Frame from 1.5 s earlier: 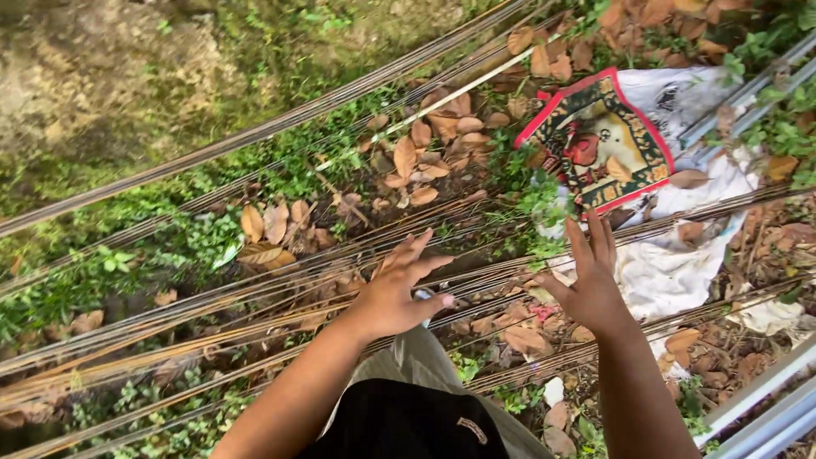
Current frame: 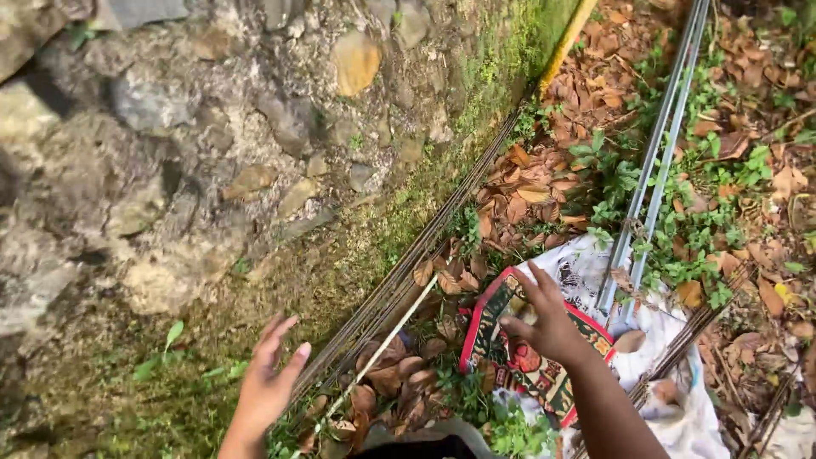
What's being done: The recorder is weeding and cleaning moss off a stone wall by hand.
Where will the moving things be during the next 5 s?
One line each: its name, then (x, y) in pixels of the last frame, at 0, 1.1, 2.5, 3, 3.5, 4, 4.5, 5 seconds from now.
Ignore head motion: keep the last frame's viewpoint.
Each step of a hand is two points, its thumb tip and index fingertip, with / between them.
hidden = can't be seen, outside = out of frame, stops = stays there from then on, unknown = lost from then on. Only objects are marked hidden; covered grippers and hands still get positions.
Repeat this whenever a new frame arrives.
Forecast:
left hand: (307, 349)/(294, 317) (512, 166)/(508, 147) (566, 19)/(546, 22) (542, 12)/(523, 23) (516, 59)/(506, 64) (505, 83)/(497, 87) (508, 79)/(501, 83) (511, 84)/(504, 87)
right hand: (502, 327)/(517, 274) (624, 230)/(651, 194) (631, 16)/outside (549, 24)/(540, 30) (504, 52)/(501, 58) (496, 67)/(496, 71) (499, 68)/(497, 71) (499, 82)/(497, 86)

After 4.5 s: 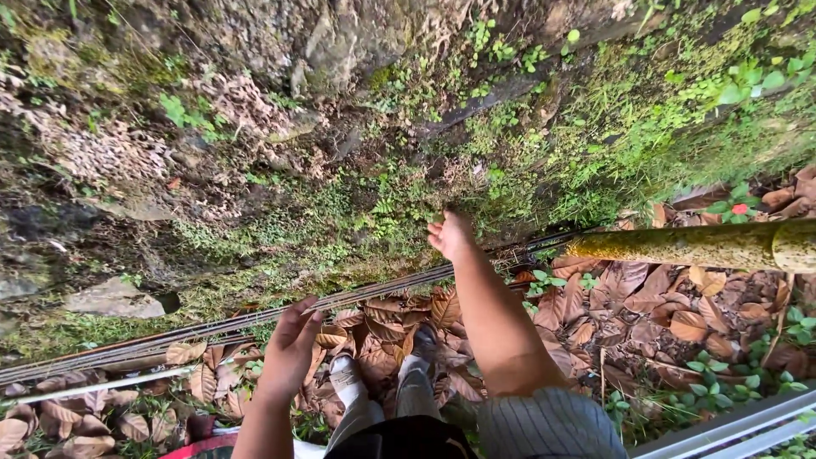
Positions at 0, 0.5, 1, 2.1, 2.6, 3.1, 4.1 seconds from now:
left hand: (316, 318)/(315, 301) (318, 326)/(315, 312) (290, 339)/(287, 323) (275, 332)/(271, 315) (277, 339)/(275, 322) (272, 340)/(270, 321) (255, 345)/(253, 329)
right hand: (447, 210)/(437, 216) (409, 244)/(401, 247) (367, 217)/(399, 213) (419, 206)/(412, 198) (419, 232)/(416, 236) (386, 195)/(370, 209) (408, 205)/(411, 203)

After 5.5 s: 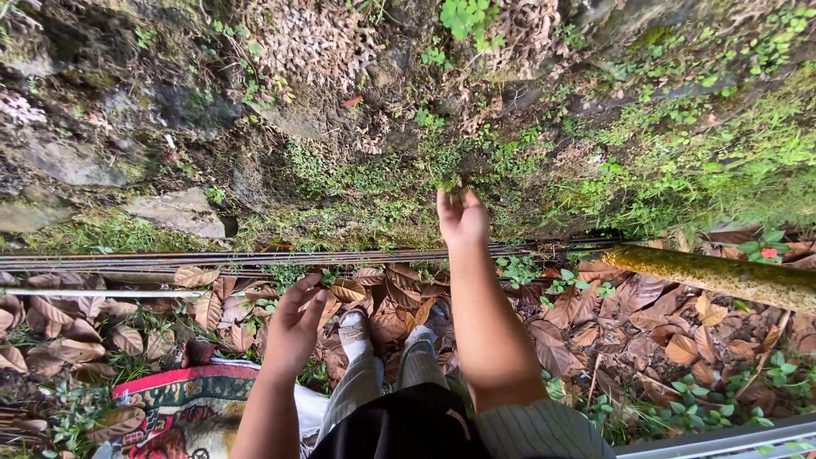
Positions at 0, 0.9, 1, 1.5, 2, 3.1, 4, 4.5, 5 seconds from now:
clump of green moss: hidden hidden hidden hidden (395, 211) (396, 206) (397, 201) (374, 211) hidden
left hand: (321, 297)/(318, 279) (312, 299)/(311, 285) (309, 301)/(307, 285) (301, 304)/(300, 289) (287, 311)/(285, 297) (276, 331)/(271, 317) (289, 321)/(286, 305) stops
right hand: (471, 187)/(464, 181) (441, 211)/(436, 208) (426, 206)/(420, 205) (422, 195)/(417, 198) (399, 205)/(391, 210) (392, 193)/(385, 201) (394, 184)/(389, 188) (388, 182)/(375, 187) (373, 179)/(380, 195)

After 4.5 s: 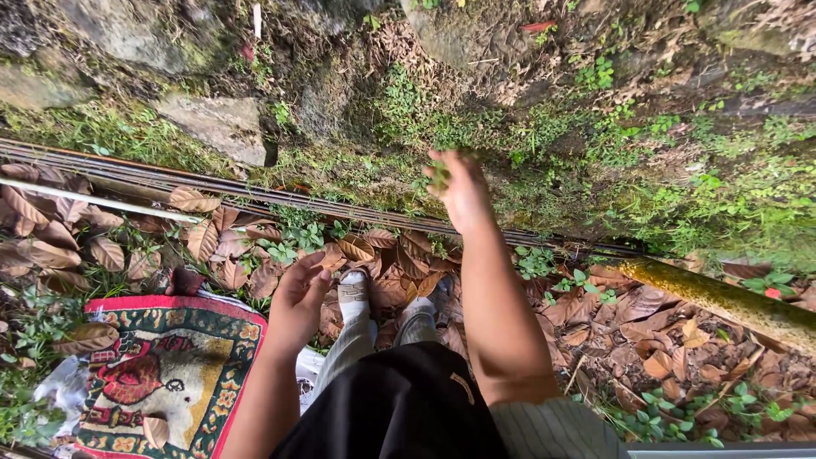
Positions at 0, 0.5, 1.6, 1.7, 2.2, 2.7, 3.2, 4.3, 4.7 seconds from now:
left hand: (325, 274)/(322, 257) (326, 278)/(321, 261) (297, 289)/(294, 270) (291, 290)/(285, 273) (289, 296)/(284, 277) (260, 307)/(255, 291) (229, 208)/(223, 198) (197, 303)/(195, 294) (194, 302)/(192, 293)
right hand: (464, 145)/(445, 148) (443, 138)/(443, 158) (414, 185)/(419, 187) (413, 179)/(414, 187) (411, 185)/(405, 196) (374, 160)/(360, 167) (300, 150)/(282, 159) (282, 163)/(281, 165) (249, 205)/(252, 212)

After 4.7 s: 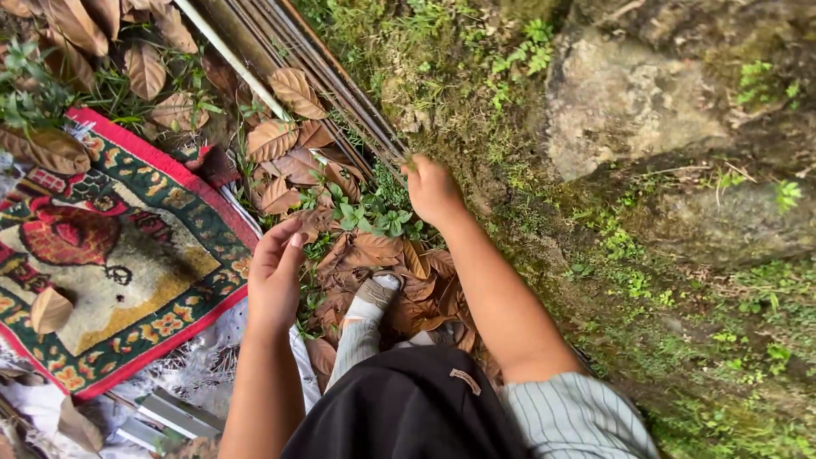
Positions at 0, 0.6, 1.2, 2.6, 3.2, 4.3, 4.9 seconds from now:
left hand: (300, 240)/(298, 224) (261, 250)/(257, 234) (257, 255)/(256, 240) unknown
right hand: (416, 168)/(410, 178) (415, 44)/(406, 37) (411, 110)/(402, 97) unknown

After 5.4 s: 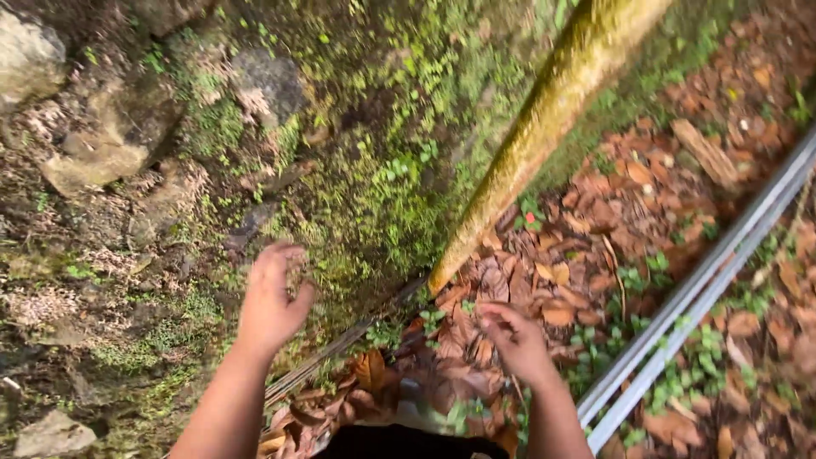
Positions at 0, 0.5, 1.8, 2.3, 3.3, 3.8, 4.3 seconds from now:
leafy green weed tuft: hidden hidden (406, 165) (412, 199) hidden hidden hidden
left hand: (308, 282)/(299, 252) (276, 91)/(278, 67) (295, 56)/(295, 29) stops
right hand: (484, 323)/(481, 308) (397, 252)/(392, 238) (392, 175)/(397, 174) (406, 207)/(411, 209) (375, 158)/(376, 154) (360, 150)/(364, 145) (422, 165)/(427, 160)

